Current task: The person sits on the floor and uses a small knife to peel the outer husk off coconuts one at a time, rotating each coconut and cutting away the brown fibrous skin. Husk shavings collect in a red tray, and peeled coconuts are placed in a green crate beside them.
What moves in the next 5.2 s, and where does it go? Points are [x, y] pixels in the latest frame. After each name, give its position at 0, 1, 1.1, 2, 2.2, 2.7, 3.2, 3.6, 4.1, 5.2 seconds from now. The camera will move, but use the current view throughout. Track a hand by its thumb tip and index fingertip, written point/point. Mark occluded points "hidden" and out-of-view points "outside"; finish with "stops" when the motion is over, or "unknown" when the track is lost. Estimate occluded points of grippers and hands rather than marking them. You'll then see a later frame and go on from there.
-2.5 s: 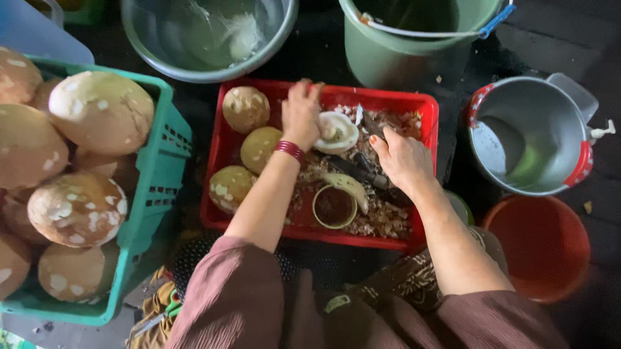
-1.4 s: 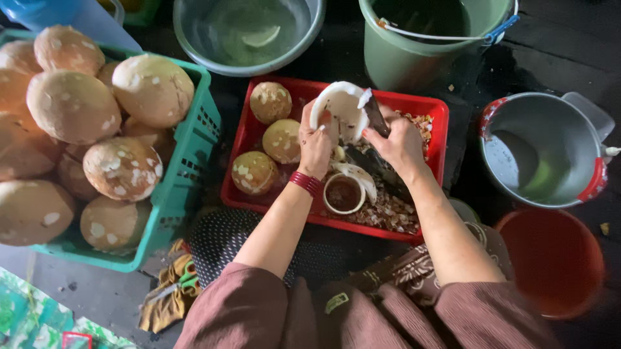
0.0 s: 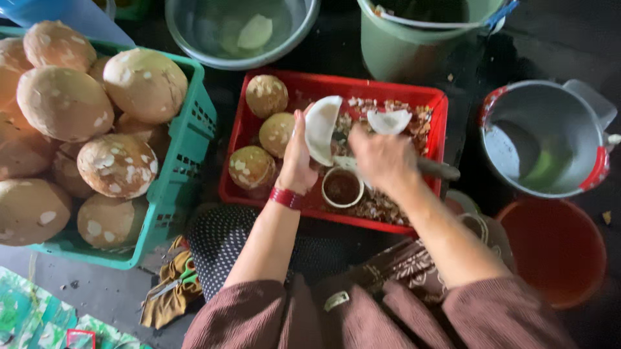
large knife with wrapped handle: [412, 164] [385, 157] [410, 153] [420, 113] [410, 119] [374, 119] [363, 156] [391, 174] [355, 155] [389, 123]
large curved white coconut piece: [322, 129] [324, 119] [328, 121] [280, 26] stops
cup-shaped white coconut piece: [388, 121] [388, 121] [388, 121] [388, 121] [390, 124] [354, 121] [331, 123] [329, 123] [334, 120] [268, 31]
left hand: [300, 113]/[323, 105] [308, 101]/[327, 95] [309, 105]/[329, 97] [377, 118]/[373, 109] [383, 122]/[375, 109] [349, 124]/[352, 96] [313, 117]/[325, 104] [313, 115]/[326, 100] [311, 108]/[331, 97] [349, 120]/[343, 101]
right hand: [361, 141]/[363, 144] [370, 163]/[366, 168] [364, 142]/[363, 142] [417, 121]/[426, 125] [411, 131]/[422, 131] [382, 130]/[383, 136] [376, 148]/[370, 141] [364, 153]/[362, 153] [367, 155]/[363, 149] [385, 140]/[392, 134]

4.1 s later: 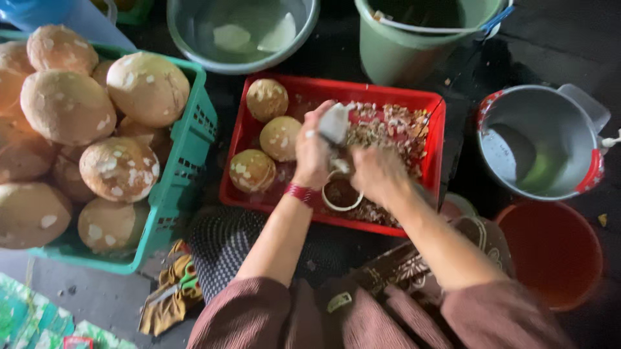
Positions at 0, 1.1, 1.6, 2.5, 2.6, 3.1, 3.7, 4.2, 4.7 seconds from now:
large knife with wrapped handle: [354, 158] [387, 124] [383, 121] [400, 176] [377, 174] [399, 151] [397, 165] [388, 154] hidden
cup-shaped white coconut piece: [334, 123] [268, 37] stops
white coconut wedge: [342, 166] [342, 166] [353, 126] [343, 130] [335, 127] [342, 129] [326, 126] [268, 81] hidden
left hand: [311, 112]/[330, 101] [348, 124]/[342, 105] [339, 136]/[343, 117] [322, 115]/[334, 107] [322, 118]/[333, 111] [320, 117]/[332, 109] [299, 111]/[335, 105] [305, 105]/[285, 81] [259, 55]/[251, 44]
right hand: [367, 159]/[362, 152] [384, 143]/[390, 137] [376, 137]/[380, 142] [379, 148]/[380, 136] [364, 155]/[361, 153] [360, 139]/[366, 147] [357, 156]/[362, 164] [359, 144]/[373, 139] [291, 62]/[283, 44]

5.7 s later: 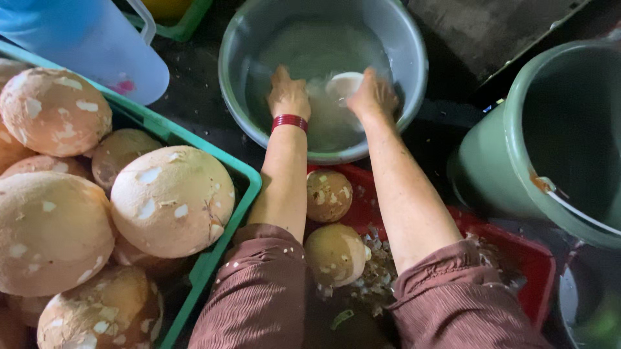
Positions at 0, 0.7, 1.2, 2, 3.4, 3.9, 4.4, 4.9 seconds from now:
large curved white coconut piece: hidden [369, 98] [499, 265] outside stops
cup-shaped white coconut piece: [346, 86] [369, 92] [521, 254] outside stops
white coconut wedge: hidden [316, 83] [453, 213] hidden hidden hidden hidden hidden
round tan coconut: [335, 255] [335, 255] [335, 255] [335, 255] [335, 255] [336, 244] outside outside
black-handled peeler: hidden hidden hidden hidden [442, 251] [419, 249] [418, 253] [427, 255]
left hand: [303, 96]/[301, 87] [312, 105]/[289, 78] [467, 252]/[444, 205] [358, 254]/[356, 235] [358, 239]/[355, 203] [342, 238]/[346, 189] [413, 331]/[363, 267] [403, 336]/[363, 261]
right hand: [345, 99]/[363, 68] [370, 98]/[381, 81] [471, 233]/[459, 216] [528, 275]/[528, 263] [432, 265]/[448, 246] [434, 274]/[434, 253] [431, 286]/[421, 259] [424, 276]/[408, 265]

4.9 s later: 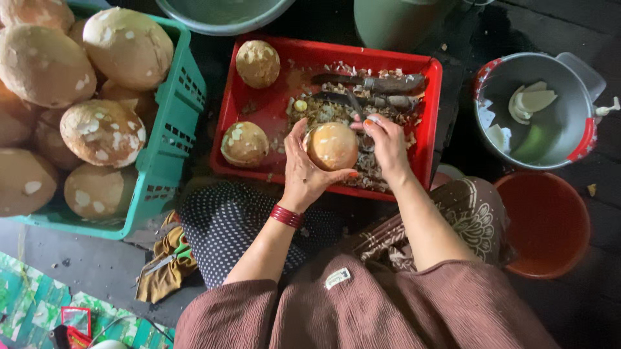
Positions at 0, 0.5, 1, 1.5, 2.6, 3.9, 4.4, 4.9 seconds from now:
black-handled peeler: [358, 111] [343, 122] [311, 154] [346, 127] [346, 124] [335, 114] [313, 142] [313, 147]
left hand: [353, 175]/[307, 125] [356, 175]/[327, 131] [341, 162]/[334, 129] [344, 171]/[328, 129] [339, 166]/[336, 125] [348, 156]/[331, 116] [348, 158]/[339, 117] [345, 158]/[332, 113]
right hand: [359, 128]/[348, 127] [347, 137]/[344, 144] [333, 155]/[334, 141] [350, 135]/[345, 132] [349, 137]/[348, 139] [344, 133]/[344, 134] [335, 145]/[337, 132] [343, 137]/[345, 132]

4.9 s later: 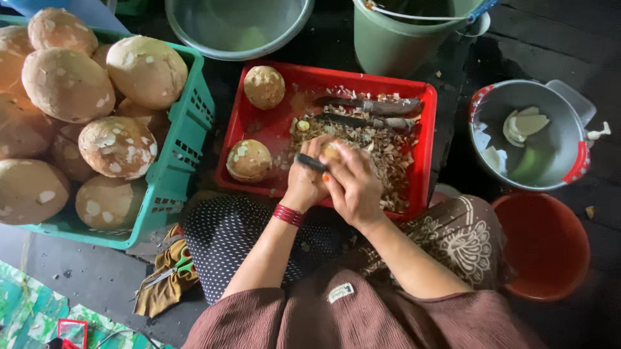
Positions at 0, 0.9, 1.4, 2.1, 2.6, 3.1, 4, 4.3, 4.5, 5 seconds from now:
black-handled peeler: [314, 164] [335, 143] [333, 159] [333, 153] [341, 137] [358, 129] [349, 137] [342, 127] [346, 133] [354, 122]
left hand: [345, 175]/[333, 132] [348, 182]/[334, 137] [346, 181]/[333, 136] [347, 172]/[334, 134] [345, 176]/[340, 139] [348, 188]/[329, 130] [351, 187]/[333, 144] [347, 187]/[331, 142] [346, 176]/[334, 141] [349, 189]/[336, 139]
right hand: [343, 155]/[346, 151] [346, 147]/[348, 144] [342, 160]/[341, 156] [342, 153]/[342, 148] [352, 144]/[353, 136] [356, 138]/[346, 139] [352, 148]/[348, 144] [348, 147]/[343, 147] [348, 145]/[348, 142] [355, 138]/[346, 138]

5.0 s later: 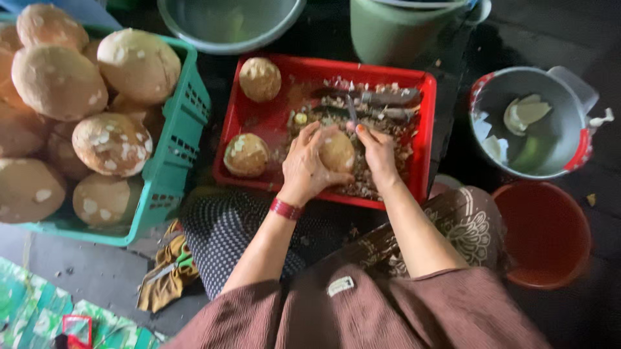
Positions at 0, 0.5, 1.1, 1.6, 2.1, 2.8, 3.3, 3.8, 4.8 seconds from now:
black-handled peeler: [352, 112] [337, 135] [339, 129] [329, 139] [347, 118] [369, 119] [376, 163] hidden hidden
small black-bladed knife: [374, 113] [374, 113] [374, 113] [374, 113] [374, 113] [374, 113] [364, 116] [363, 114] [340, 146]
left hand: [348, 181]/[334, 130] [345, 171]/[334, 134] [347, 174]/[336, 135] [349, 173]/[330, 129] [348, 178]/[337, 132] [358, 167]/[335, 132] [352, 154]/[338, 136] [351, 180]/[327, 129] [347, 176]/[325, 128]
right hand: [353, 129]/[344, 129] [345, 147]/[343, 141] [347, 147]/[345, 144] [341, 150]/[339, 147] [349, 140]/[344, 142] [363, 113]/[364, 112] [375, 125]/[370, 109] [381, 135]/[375, 122] [348, 153]/[357, 139]

